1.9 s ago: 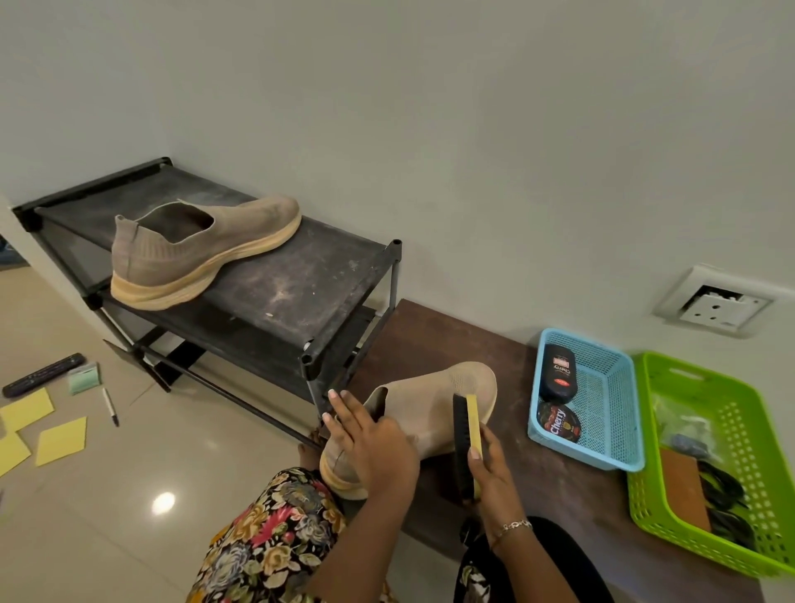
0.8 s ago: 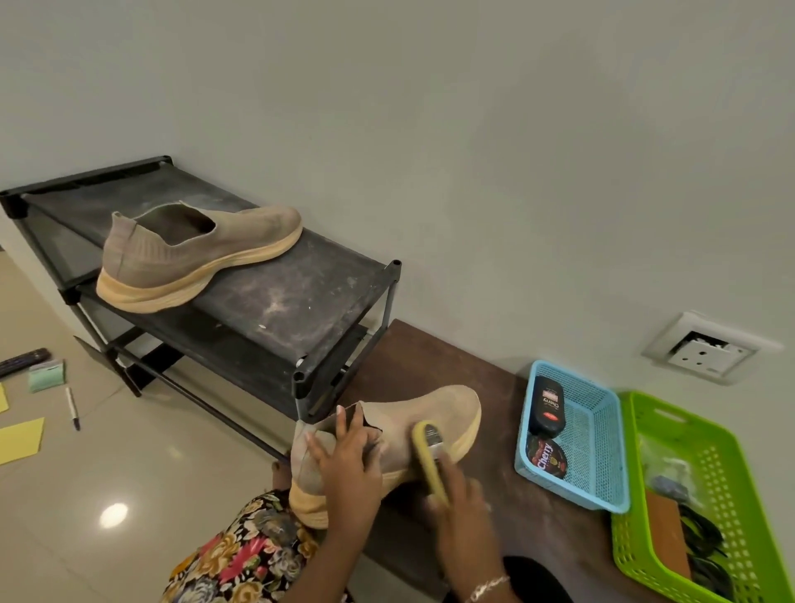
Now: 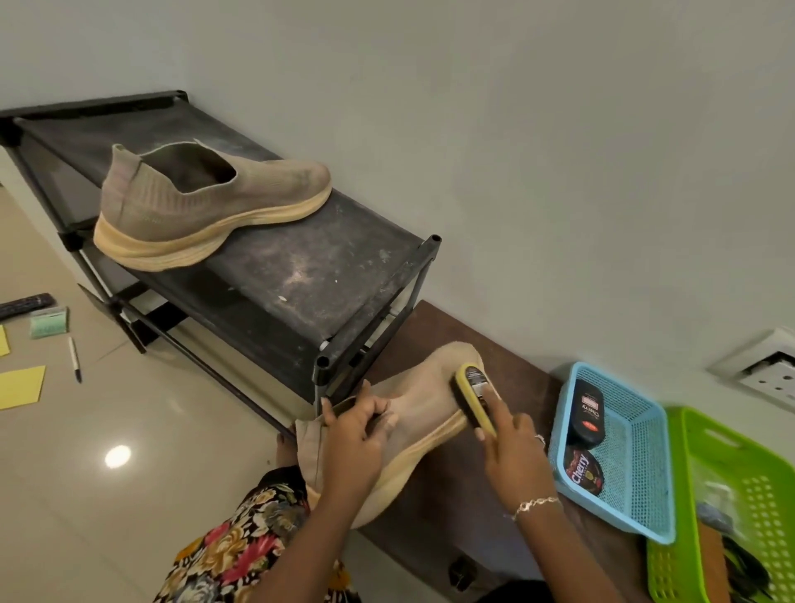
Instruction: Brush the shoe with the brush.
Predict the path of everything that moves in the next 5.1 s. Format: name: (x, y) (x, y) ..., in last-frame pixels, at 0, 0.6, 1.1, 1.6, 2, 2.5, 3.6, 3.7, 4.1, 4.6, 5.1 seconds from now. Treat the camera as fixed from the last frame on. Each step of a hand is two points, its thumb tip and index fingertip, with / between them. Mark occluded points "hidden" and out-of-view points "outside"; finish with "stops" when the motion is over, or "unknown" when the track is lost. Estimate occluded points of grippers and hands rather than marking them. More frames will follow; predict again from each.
beige slip-on shoe: (393, 429) (396, 443) (411, 456) (410, 449) (411, 434) (410, 423) (400, 446) (402, 440) (403, 440) (409, 447) (407, 452)
yellow shoe brush with black bristles: (476, 400) (404, 433) (447, 444) (448, 451) (437, 471) (413, 471) (413, 433) (441, 388) (409, 442) (441, 445) (464, 394)
left hand: (392, 411)/(397, 417) (381, 417)/(389, 422) (402, 424)/(407, 422) (402, 424)/(410, 403) (404, 421)/(415, 401) (403, 421)/(417, 415) (389, 422)/(396, 424) (392, 415)/(395, 424) (392, 431)/(399, 427) (411, 431)/(409, 439) (411, 434)/(405, 442)
right hand: (481, 422)/(488, 374) (412, 473)/(410, 404) (458, 479)/(463, 410) (445, 473)/(452, 419) (425, 493)/(434, 439) (404, 500)/(415, 441) (422, 468)/(410, 416) (439, 410)/(436, 371) (407, 493)/(404, 421) (417, 486)/(421, 433) (466, 411)/(469, 381)

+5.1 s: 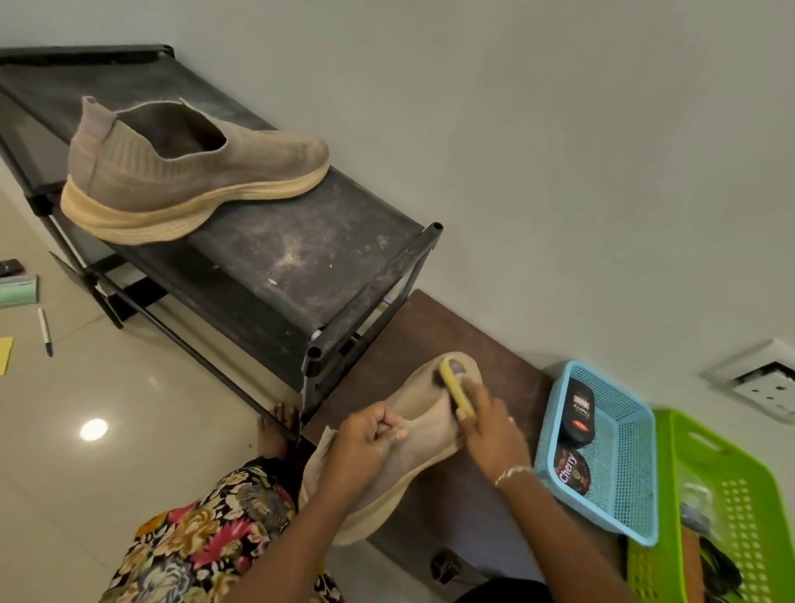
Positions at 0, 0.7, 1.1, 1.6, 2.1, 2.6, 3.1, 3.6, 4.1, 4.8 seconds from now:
beige slip-on shoe: (397, 448) (393, 439) (393, 441) (398, 447) (406, 428) (403, 445) (404, 430) (437, 406) (422, 433) (418, 409)
yellow shoe brush with black bristles: (457, 389) (425, 452) (457, 391) (478, 357) (463, 496) (504, 501) (505, 491) (511, 492) (478, 471) (493, 395)
left hand: (402, 429)/(397, 438) (392, 424)/(396, 432) (397, 425)/(395, 432) (405, 435)/(400, 441) (414, 439)/(422, 455) (396, 425)/(408, 378) (375, 410)/(374, 374) (401, 429)/(414, 386) (374, 443)/(395, 386) (366, 410)/(386, 374)
right hand: (459, 406)/(463, 376) (405, 486)/(413, 432) (462, 406)/(468, 378) (479, 372)/(482, 344) (472, 522)/(465, 472) (506, 513)/(509, 469) (503, 501)/(513, 464) (509, 497)/(523, 465) (463, 506)/(475, 445) (494, 414)/(504, 376)

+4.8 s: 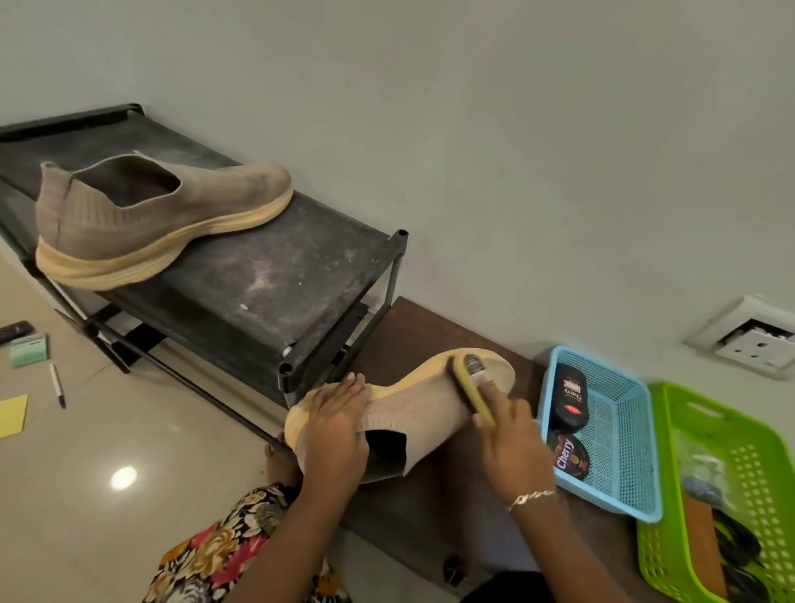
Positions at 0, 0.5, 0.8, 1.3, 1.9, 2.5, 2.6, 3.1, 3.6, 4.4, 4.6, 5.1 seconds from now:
beige slip-on shoe: (400, 413) (395, 412) (398, 409) (397, 405) (395, 409) (396, 412) (395, 411) (390, 414) (397, 424) (409, 436) (444, 432) (408, 430)
yellow shoe brush with black bristles: (473, 389) (479, 374) (388, 428) (397, 416) (398, 414) (454, 364) (493, 349) (486, 345) (462, 460) (540, 476) (541, 476) (423, 527)
left hand: (348, 419)/(366, 382) (350, 413)/(365, 374) (355, 411)/(365, 386) (359, 420)/(370, 394) (361, 428)/(368, 397) (353, 412)/(369, 382) (351, 414)/(368, 382) (344, 414)/(364, 381) (362, 422)/(368, 439) (435, 416)/(470, 406) (414, 397)/(452, 380) (385, 422)/(390, 375)
right hand: (476, 408)/(483, 369) (483, 395)/(491, 356) (379, 455)/(380, 407) (380, 445)/(391, 396) (392, 448)/(388, 396) (456, 381)/(462, 350) (493, 359)/(505, 337) (489, 355)/(497, 336) (457, 483)/(467, 432) (530, 492)/(550, 455) (532, 490)/(552, 453) (449, 568)/(411, 511)

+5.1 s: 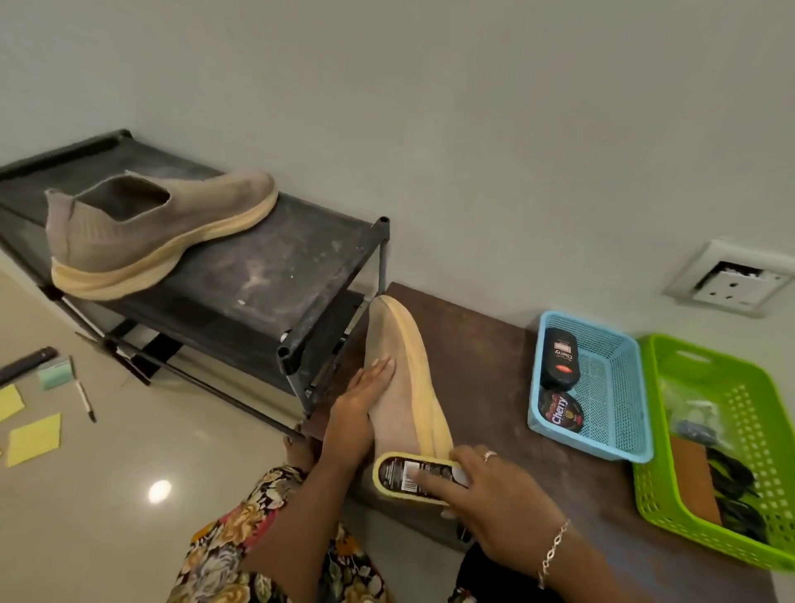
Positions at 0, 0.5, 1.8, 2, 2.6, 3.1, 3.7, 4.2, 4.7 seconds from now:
beige slip-on shoe: (405, 400) (402, 394) (404, 399) (404, 392) (406, 390) (406, 394) (409, 400) (410, 396) (423, 400)
yellow shoe brush with black bristles: (420, 479) (403, 483) (416, 330) (403, 457) (409, 449) (403, 463) (414, 398) (406, 453) (404, 485)
left hand: (384, 396)/(383, 352) (383, 388)/(384, 348) (388, 386)/(389, 349) (386, 391)/(390, 349) (393, 387)/(394, 352) (387, 387)/(393, 353) (393, 389)/(400, 355) (390, 389)/(398, 356) (397, 392)/(412, 362)
right hand: (446, 511)/(408, 465) (431, 516)/(395, 478) (430, 349)/(415, 315) (424, 498)/(386, 450) (442, 471)/(399, 438) (431, 487)/(395, 451) (439, 420)/(413, 391) (437, 479)/(400, 448) (420, 525)/(390, 471)

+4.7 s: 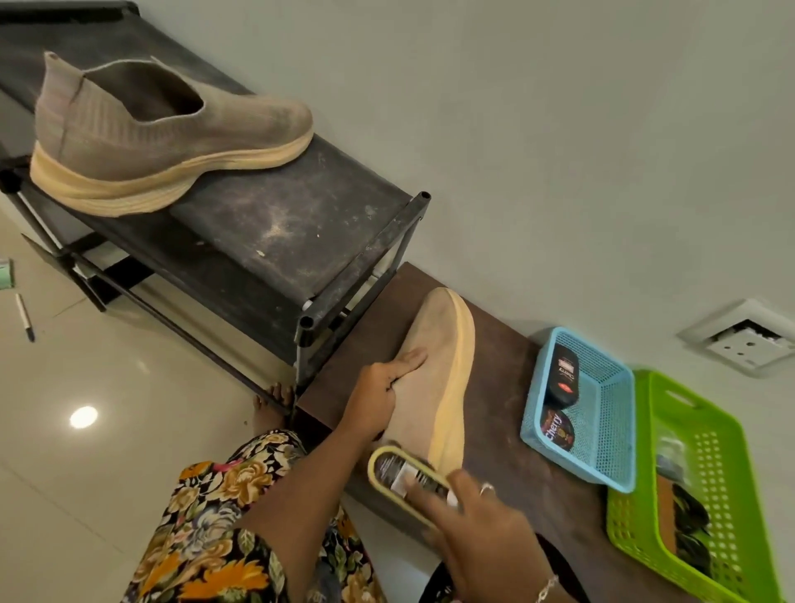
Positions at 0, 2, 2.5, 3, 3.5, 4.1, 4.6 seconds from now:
beige slip-on shoe: (430, 395) (480, 406) (493, 439) (473, 421) (474, 407) (475, 419) (473, 397)
yellow shoe brush with black bristles: (412, 487) (669, 411) (591, 519) (614, 470) (669, 462) (545, 510) (657, 420)
left hand: (403, 381)/(426, 354) (460, 386)/(502, 338) (499, 409)/(539, 412) (488, 402)/(520, 391) (459, 375)/(490, 345) (473, 382)/(502, 395) (437, 374)/(463, 312)
right hand: (423, 531)/(401, 471) (661, 477)/(668, 349) (573, 598)/(563, 430) (580, 497)/(600, 416) (645, 495)/(665, 401) (524, 582)/(523, 420) (642, 434)/(657, 349)

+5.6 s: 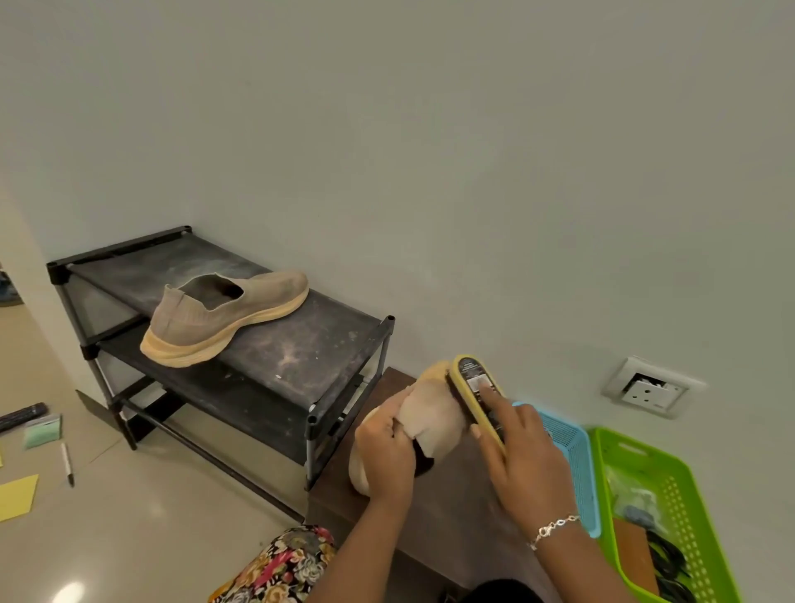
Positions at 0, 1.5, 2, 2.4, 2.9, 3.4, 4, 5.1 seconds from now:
beige slip-on shoe: (416, 425) (407, 433) (423, 440) (422, 441) (418, 421) (398, 421) (416, 446) (376, 473)
yellow shoe brush with black bristles: (481, 402) (465, 397) (481, 391) (476, 397) (415, 453) (470, 387) (486, 407) (420, 443)
left hand: (392, 418)/(407, 388) (393, 424)/(409, 383) (406, 423)/(421, 401) (411, 423)/(428, 406) (401, 410)/(409, 399) (357, 399)/(381, 388) (411, 453)/(430, 396) (318, 447)/(311, 406)
right hand: (478, 420)/(479, 368) (461, 425)/(464, 374) (472, 407)/(464, 360) (468, 401)/(462, 360) (416, 475)/(410, 427) (464, 408)/(472, 359) (475, 421)/(493, 381) (416, 451)/(431, 417)

